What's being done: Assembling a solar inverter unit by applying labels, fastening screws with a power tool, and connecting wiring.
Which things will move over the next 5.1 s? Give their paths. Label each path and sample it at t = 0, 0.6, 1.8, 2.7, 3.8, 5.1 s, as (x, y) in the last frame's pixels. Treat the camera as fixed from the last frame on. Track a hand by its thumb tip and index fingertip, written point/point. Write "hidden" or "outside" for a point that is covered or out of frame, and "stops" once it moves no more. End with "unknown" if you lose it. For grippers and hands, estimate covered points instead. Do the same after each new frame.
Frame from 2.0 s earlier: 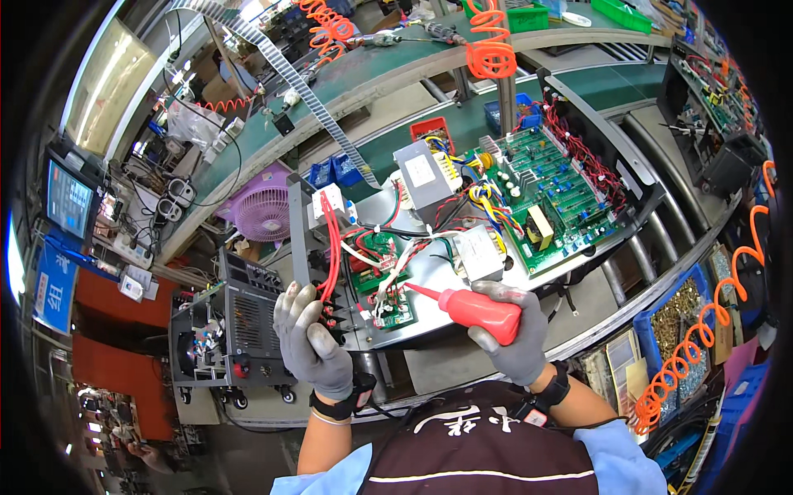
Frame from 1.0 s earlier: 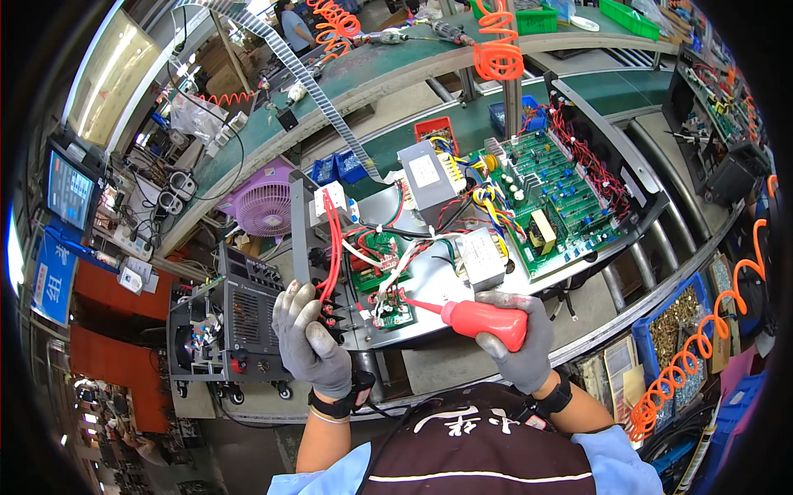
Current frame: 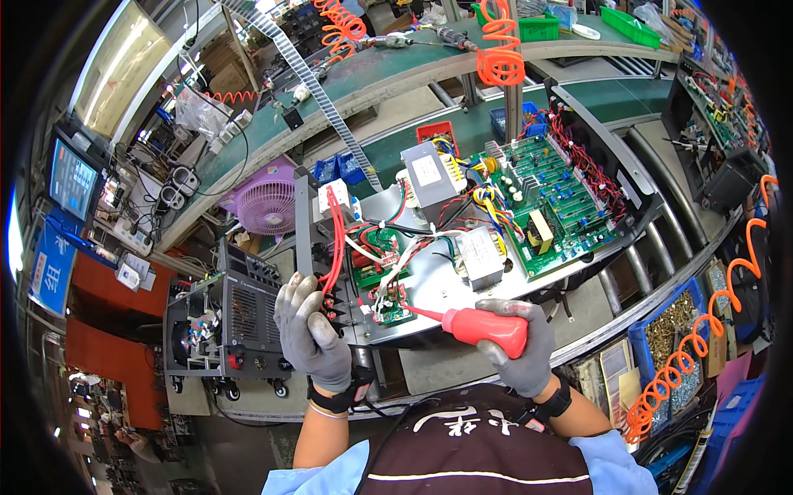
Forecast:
red squeeze glue bottle: (484, 329) (497, 327) (500, 313) (501, 307) (503, 374) (536, 304)
dark grey inverter unit with caster wheels: (226, 318) (226, 318) (226, 318) (226, 318) (208, 342) (224, 322)
left hand: (312, 314)/(316, 294) (312, 313)/(317, 291) (385, 300)/(381, 266) (399, 320)/(396, 280) (248, 351)/(231, 352) (329, 357)/(303, 310)
right hand: (476, 344)/(503, 310) (499, 337)/(521, 304) (496, 334)/(525, 294) (498, 327)/(527, 289) (644, 241)/(611, 234) (543, 321)/(540, 300)

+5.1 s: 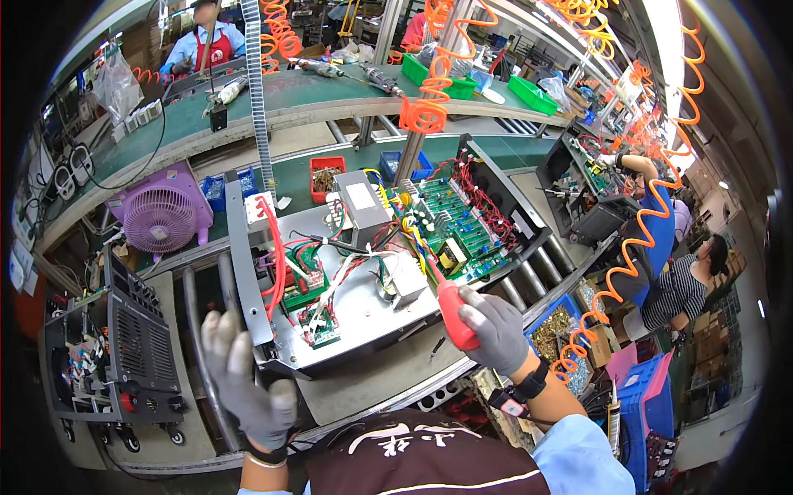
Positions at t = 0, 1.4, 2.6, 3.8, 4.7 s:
red squeeze glue bottle: (456, 314) (456, 321) (441, 296) (467, 212) (438, 234)
left hand: (281, 384)/(240, 332) (297, 334)/(273, 316) (254, 325)/(263, 306) (301, 334)/(292, 330) (281, 337)/(280, 320)
right hand: (460, 329)/(465, 309) (458, 341)/(458, 326) (449, 306)/(439, 289) (468, 219)/(469, 184) (446, 239)/(427, 218)

